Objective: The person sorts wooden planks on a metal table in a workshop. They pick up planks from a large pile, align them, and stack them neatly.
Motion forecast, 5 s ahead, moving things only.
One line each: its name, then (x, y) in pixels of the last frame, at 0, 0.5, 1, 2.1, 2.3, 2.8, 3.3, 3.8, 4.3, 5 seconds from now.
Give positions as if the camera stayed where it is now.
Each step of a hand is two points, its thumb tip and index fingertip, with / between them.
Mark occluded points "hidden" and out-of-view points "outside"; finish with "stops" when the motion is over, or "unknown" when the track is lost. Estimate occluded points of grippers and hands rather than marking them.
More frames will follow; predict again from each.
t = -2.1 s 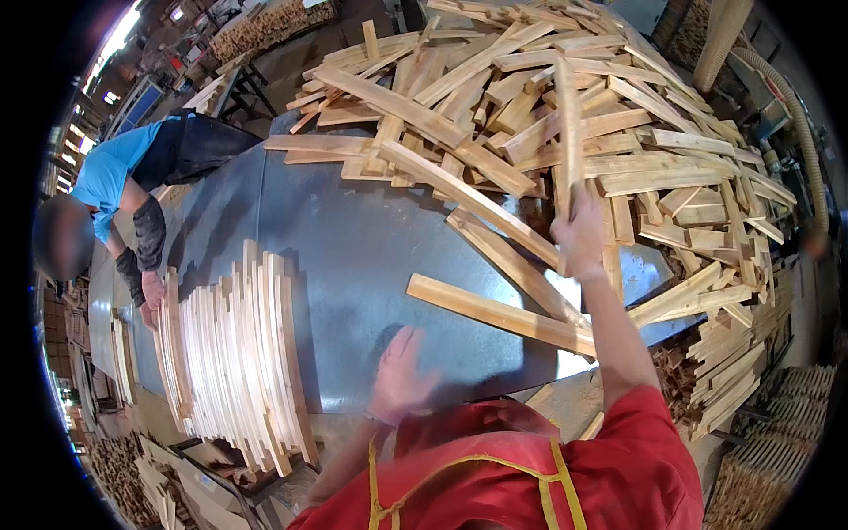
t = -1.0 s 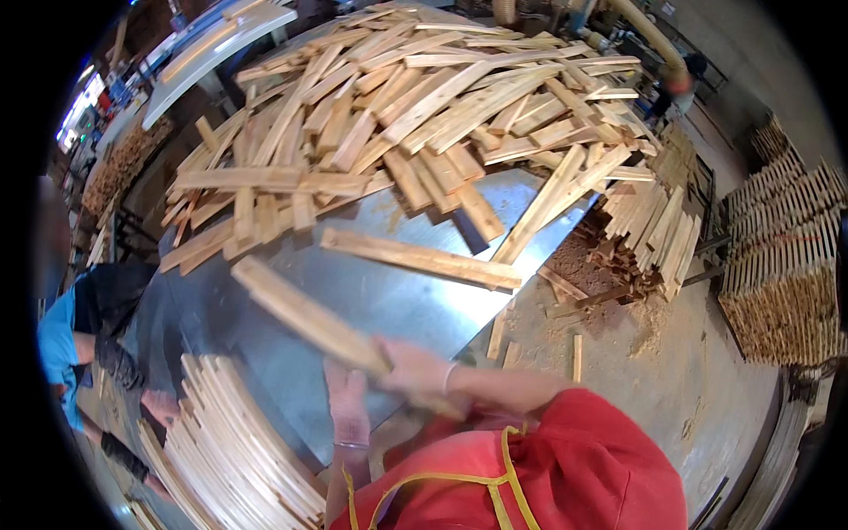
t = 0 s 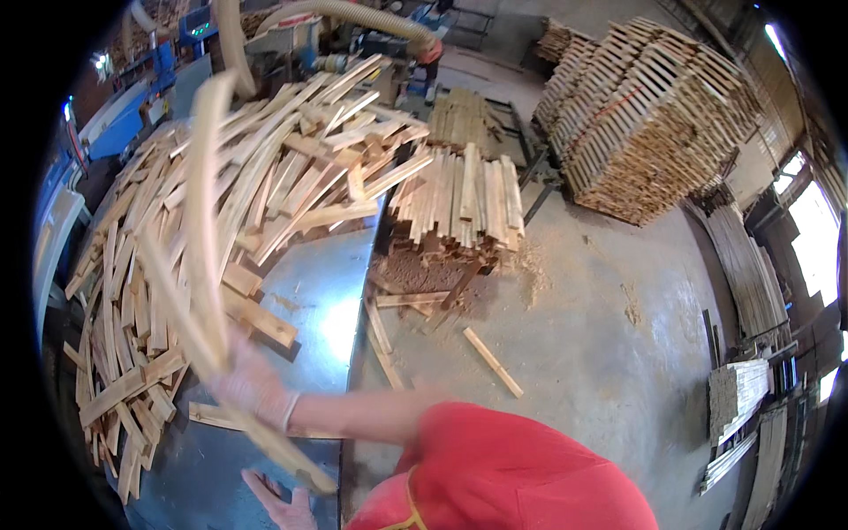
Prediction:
curved wooden plank: (205, 219) (264, 490) outside hidden hidden hidden hidden hidden hidden hidden
curved wooden plank: (225, 384) (245, 503) outside hidden hidden hidden hidden hidden hidden hidden
curved wooden plank: (252, 421) (252, 421) (252, 421) (254, 410) (254, 476) hidden hidden hidden hidden hidden
curved wooden plank: hidden hidden hidden hidden (271, 390) (268, 472) (214, 501) (207, 495) outside (221, 483)
curved wooden plank: hidden hidden hidden hidden hidden (166, 374) (140, 382) (170, 413) (141, 418) (134, 446)
left hand: (296, 485)/(255, 473) outside/(283, 521) (300, 513)/(268, 508) (305, 471)/(300, 463) outside outside (250, 505)/(243, 502) (234, 491)/(228, 491) outside (274, 496)/(266, 504)
right hand: (216, 377)/(220, 326) (298, 524)/(298, 513) (277, 484)/(260, 465) (305, 436)/(290, 428) (297, 383)/(293, 352) (312, 511)/(296, 485) (141, 377)/(121, 354) (194, 392)/(183, 375) (182, 408)/(172, 391) (198, 478)/(193, 471)

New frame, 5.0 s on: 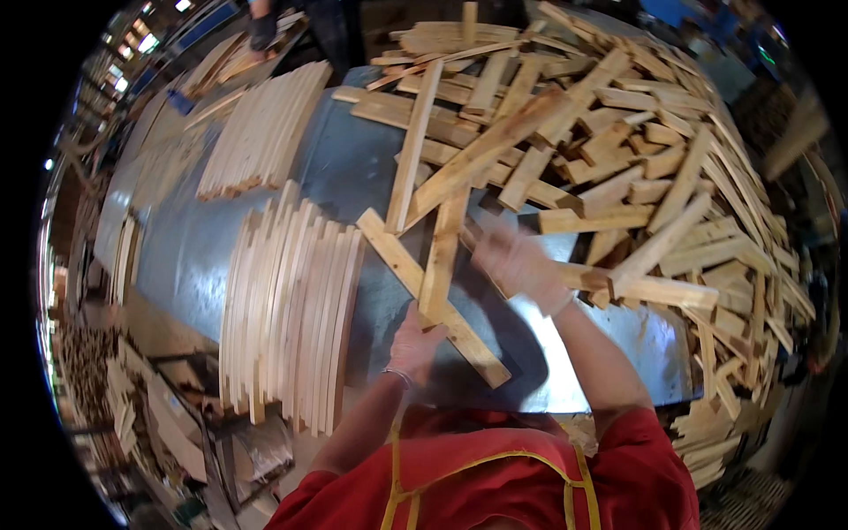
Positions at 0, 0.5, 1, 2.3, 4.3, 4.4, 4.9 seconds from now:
curved wooden plank: (444, 252) (436, 301) (360, 293) hidden hidden hidden hidden
curved wooden plank: (484, 152) (530, 138) (399, 320) hidden hidden hidden hidden
curved wooden plank: (431, 294) (431, 294) (431, 294) (377, 293) hidden hidden hidden
curved wooden plank: (484, 252) (460, 251) (460, 251) (455, 193) (374, 263) (374, 263) hidden
curved wooden plank: hidden hidden hidden hidden (671, 258) (660, 284) (419, 289)
left hand: (445, 327)/(426, 306) (426, 396)/(411, 371) (357, 372)/(341, 352) (361, 349)/(353, 326) (377, 321)/(368, 306) (359, 325)/(346, 313) (416, 336)/(400, 303)
right hand: (473, 265)/(472, 245) (533, 126)/(537, 122) (393, 353)/(390, 346) (451, 217)/(454, 212) (644, 297)/(667, 274) (637, 311)/(662, 288) (405, 387)/(408, 352)

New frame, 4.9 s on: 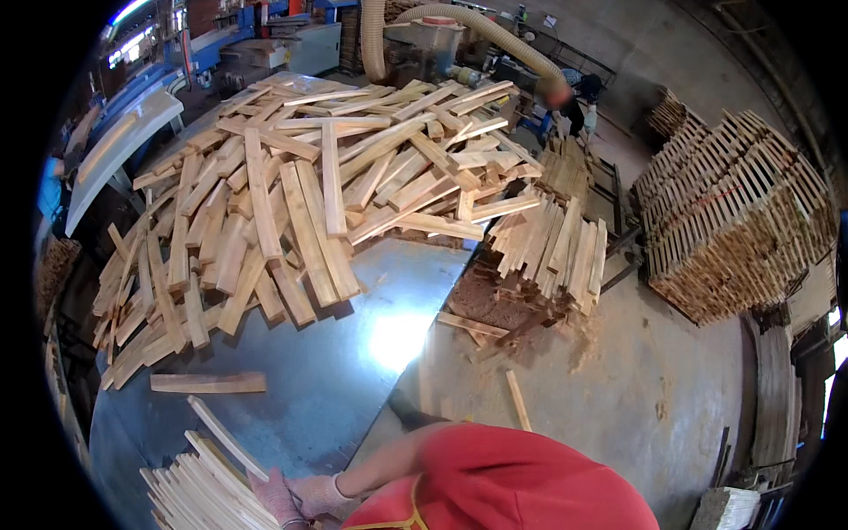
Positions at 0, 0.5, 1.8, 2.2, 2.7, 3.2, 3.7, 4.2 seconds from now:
curved wooden plank: (208, 383) (208, 383) (208, 383) (208, 383) (256, 419) (261, 445) (266, 474) hidden
curved wooden plank: (327, 232) (335, 212) (268, 391) (270, 467) hidden hidden hidden hidden
curved wooden plank: (306, 235) (306, 235) (253, 458) (252, 476) hidden hidden hidden hidden
curved wooden plank: hidden hidden (260, 417) (256, 467) hidden hidden hidden hidden
curved wooden plank: hidden hidden (240, 214) (240, 214) (239, 210) (264, 377) (262, 472) hidden
curved wooden plank: (260, 193) (260, 193) (260, 193) (260, 193) (260, 193) (260, 193) (260, 193) (242, 298)
curved wooden plank: hidden hidden hidden hidden hidden hidden (201, 196) (196, 230)
left hand: (274, 475)/(250, 470) (259, 416)/(233, 407) (316, 493)/(308, 485) (313, 493)/(278, 490) (317, 430)/(277, 435) (312, 468)/(283, 467) (310, 472)/(276, 470) (228, 378)/(208, 366)
right hand: (303, 507)/(279, 489) (342, 251)/(360, 223) (331, 481)/(321, 458) (272, 442)/(256, 425) (241, 274)/(249, 243) (338, 433)/(313, 403) (277, 308)/(279, 283) (264, 229)/(260, 199)

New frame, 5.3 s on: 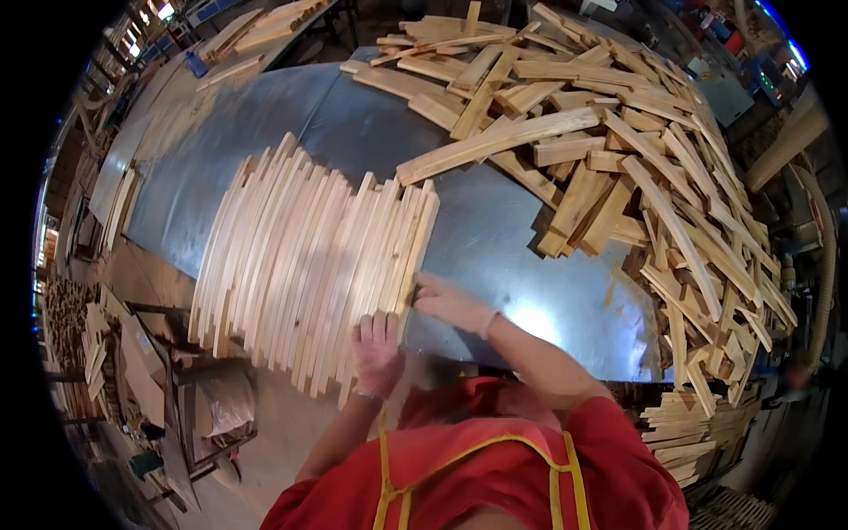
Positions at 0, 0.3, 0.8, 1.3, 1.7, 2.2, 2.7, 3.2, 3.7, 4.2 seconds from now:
curved wooden plank: (497, 142) (505, 140) (500, 159) (442, 287) (446, 294) hidden hidden hidden hidden hidden
few curved wooden planks: hidden (665, 166) (675, 175) (596, 133) (477, 300) (494, 285) (495, 249) hidden hidden hidden
bundle of aligned planks: (371, 272) (371, 272) (371, 272) (371, 272) (371, 272) (412, 303) (412, 270) (401, 258) (367, 293) (400, 286)
left hand: (403, 346)/(390, 313) (421, 218)/(418, 172) (427, 253)/(431, 230) (397, 369)/(372, 350) (288, 380)/(287, 382) (373, 346)/(356, 337) (388, 254)/(357, 244) (343, 269)/(302, 215) (312, 307)/(316, 286) (263, 375)/(252, 364)
right hand: (429, 292)/(427, 278) (639, 153)/(653, 131) (676, 179)/(676, 156) (615, 162)/(605, 123) (474, 259)/(476, 261) (468, 256)/(481, 247) (465, 228)/(482, 215) (516, 233)/(531, 202) (446, 303)/(465, 263) (455, 283)/(485, 249)

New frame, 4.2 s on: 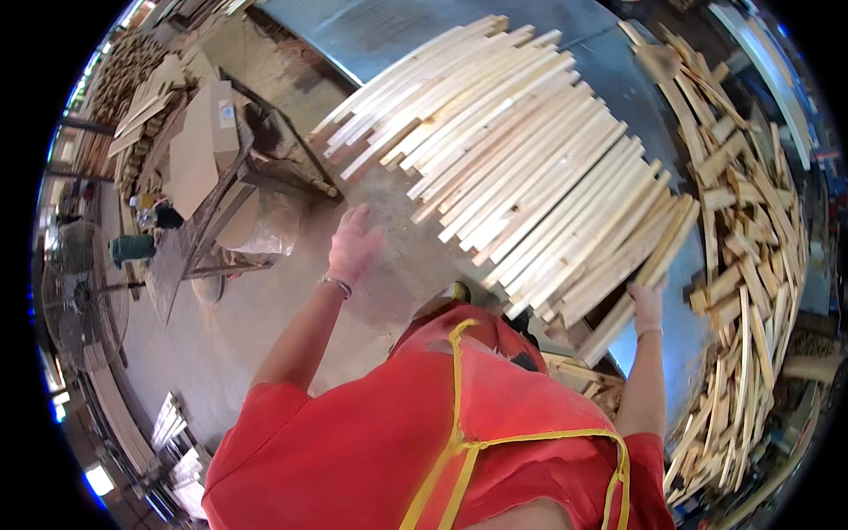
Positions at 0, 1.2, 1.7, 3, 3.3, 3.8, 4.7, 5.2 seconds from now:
bundle of aligned planks: (590, 238) (579, 226) (582, 227) (584, 207) (560, 197) (503, 112) (472, 83) (472, 89)
curved wooden plank: (649, 278) (626, 255) (647, 262) (739, 272) stops
curved wooden plank: hidden (521, 143) (554, 139) (554, 139) (554, 139) (554, 139) hidden hidden
curved wooden plank: hidden hidden hidden hidden hidden hidden (672, 208) (512, 147)
left hand: (381, 230)/(367, 210) (448, 223)/(441, 182) (604, 324)/(615, 292) (587, 296)/(578, 267) (583, 307)/(586, 262) (497, 211)/(498, 157) (467, 146)/(453, 113) (419, 60)/(401, 51)
right hand: (629, 269)/(656, 258) (618, 259)/(637, 249) (633, 270)/(657, 254) (607, 257)/(628, 240) (608, 245)/(614, 245) (517, 160)/(519, 168) (642, 229)/(662, 231) (495, 167)/(513, 159)

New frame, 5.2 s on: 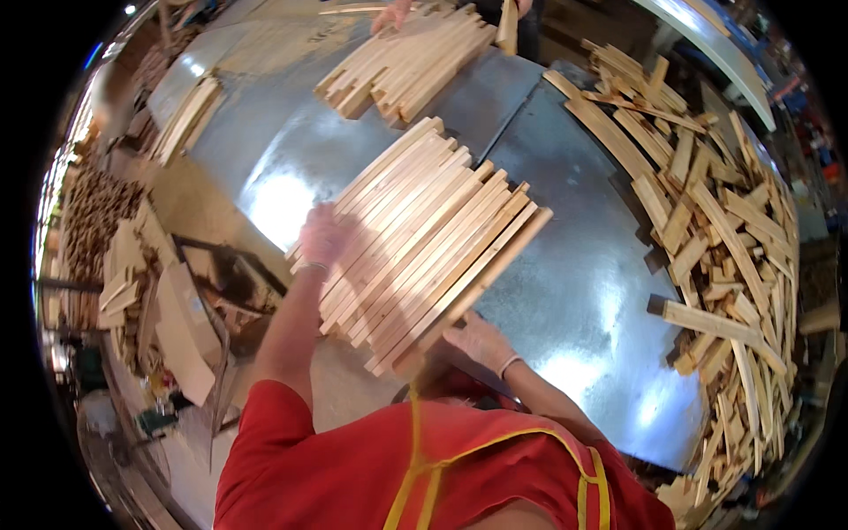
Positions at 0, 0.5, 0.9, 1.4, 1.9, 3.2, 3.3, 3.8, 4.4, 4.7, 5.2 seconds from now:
bundle of aligned planks: (417, 245) (382, 234) (408, 210) hidden hidden (366, 251) stops
curved wooden plank: (473, 291) (432, 273) hidden hidden hidden hidden hidden hidden hidden hidden hidden
curved wooden plank: (731, 241) (731, 241) (731, 241) (713, 297) (685, 339) (496, 296) (485, 290) (450, 267) hidden hidden hidden
curved wooden plank: hidden hidden hidden hidden hidden (557, 239) (557, 239) (557, 239) (462, 279) (455, 256) (446, 268)
curved wooden plank: hidden hidden hidden hidden hidden (593, 261) (593, 261) (596, 247) (474, 296) (466, 267) (455, 286)
curved wooden plank: hidden hidden hidden hidden hidden (524, 367) (522, 372) (527, 376) (527, 376) (529, 373) (526, 304)
curved wooden plank: hidden hidden hidden hidden hidden (591, 322) (591, 322) (591, 322) (591, 322) (586, 293) (574, 287)
left hand: (358, 217)/(339, 204) (301, 230)/(295, 238) (396, 190)/(397, 160) (717, 274)/(718, 247) (677, 323)/(677, 295) (496, 319)/(487, 308) (482, 309)/(471, 294) (476, 285)/(469, 249) (436, 346)/(424, 317) (435, 345)/(436, 309) (472, 377)/(463, 329)
right hand: (459, 324)/(477, 299) (401, 287)/(444, 276) (652, 316)/(653, 302) (727, 339)/(714, 338) (701, 339)/(708, 349) (504, 410)/(507, 385) (510, 418)/(513, 392) (588, 309)/(613, 275) (436, 362)/(449, 336) (506, 342)/(505, 325) (599, 291)/(609, 271)

